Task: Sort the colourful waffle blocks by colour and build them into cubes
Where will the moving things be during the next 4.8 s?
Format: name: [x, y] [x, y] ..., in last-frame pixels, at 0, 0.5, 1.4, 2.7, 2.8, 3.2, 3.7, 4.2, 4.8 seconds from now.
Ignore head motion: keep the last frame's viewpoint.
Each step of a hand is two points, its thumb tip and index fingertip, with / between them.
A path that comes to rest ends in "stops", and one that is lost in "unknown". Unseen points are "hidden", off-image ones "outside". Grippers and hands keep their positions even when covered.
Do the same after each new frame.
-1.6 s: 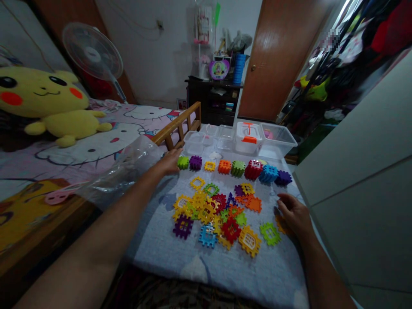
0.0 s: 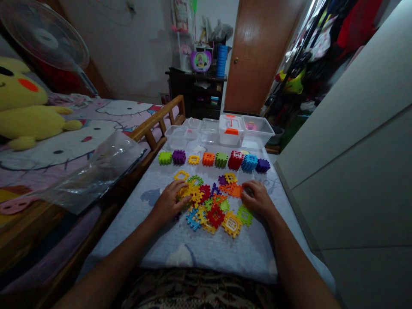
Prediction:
orange waffle block: [237, 191] [238, 193] [241, 193] [209, 156] stops
left hand: [190, 196]/[190, 187] [177, 184]/[178, 181] [183, 194]/[184, 190] [175, 188]/[180, 186] [176, 188]/[180, 186] [176, 189]/[180, 187] [175, 188]/[180, 186] [179, 192]/[181, 186] [189, 198]/[189, 184]
right hand: [244, 193]/[242, 188] [243, 193]/[243, 190] [239, 197]/[241, 189] [210, 161]/[212, 154] [207, 159]/[210, 153] [208, 159]/[210, 154] [206, 180]/[202, 171] [201, 195]/[198, 192] [216, 193]/[217, 192]

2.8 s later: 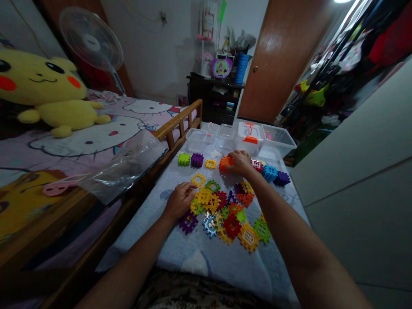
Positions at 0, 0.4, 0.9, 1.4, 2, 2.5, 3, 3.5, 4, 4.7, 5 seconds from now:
yellow waffle block: [210, 202] [210, 202] [210, 202] [210, 202] [210, 202] [210, 202] [231, 204] [228, 199] [229, 203] stops
left hand: [194, 191]/[197, 189] [195, 192]/[198, 190] [194, 191]/[198, 190] [197, 196]/[199, 190] [206, 203]/[207, 188] [209, 197]/[214, 196] [229, 214]/[232, 200] [223, 208]/[231, 193] [222, 209]/[230, 194] [224, 210]/[224, 202] [224, 210]/[226, 202]
right hand: [226, 166]/[228, 159] [225, 166]/[227, 161] [225, 187]/[222, 177] [218, 201]/[216, 198] [235, 202]/[235, 201] [250, 193]/[248, 192] [253, 191]/[250, 191] stops

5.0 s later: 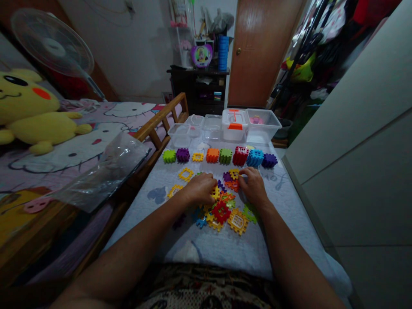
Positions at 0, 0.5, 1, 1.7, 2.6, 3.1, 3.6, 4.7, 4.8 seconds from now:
yellow waffle block: [215, 193] [199, 161] [200, 155] [201, 156] [201, 155] [197, 154] stops
left hand: [212, 199]/[214, 192] [199, 170]/[202, 159] [199, 163]/[200, 155] [201, 163]/[204, 157] [200, 162]/[205, 153] [184, 172]/[191, 166] [183, 182]/[188, 174] [181, 180]/[186, 169] [182, 178]/[187, 171]

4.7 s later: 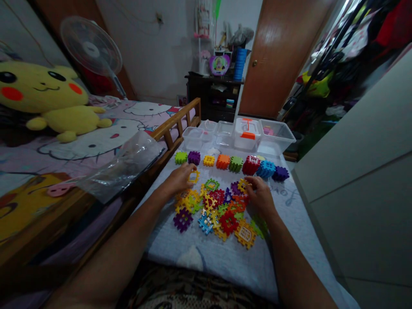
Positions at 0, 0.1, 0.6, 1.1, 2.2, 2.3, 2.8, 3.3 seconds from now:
yellow lattice waffle block: [243, 185] [243, 185] [238, 192] [240, 192] hidden hidden hidden hidden
left hand: [191, 182]/[196, 172] [192, 181]/[198, 175] [206, 205]/[215, 196] [216, 208]/[217, 192] [216, 204]/[223, 192] [216, 204]/[222, 194] [216, 204]/[222, 196] unknown
right hand: [247, 185]/[243, 180] [247, 184]/[245, 181] [241, 194]/[239, 186] [240, 196]/[238, 183] [236, 192]/[234, 182] [237, 191]/[234, 183] [240, 189]/[238, 181] [240, 189]/[238, 181]

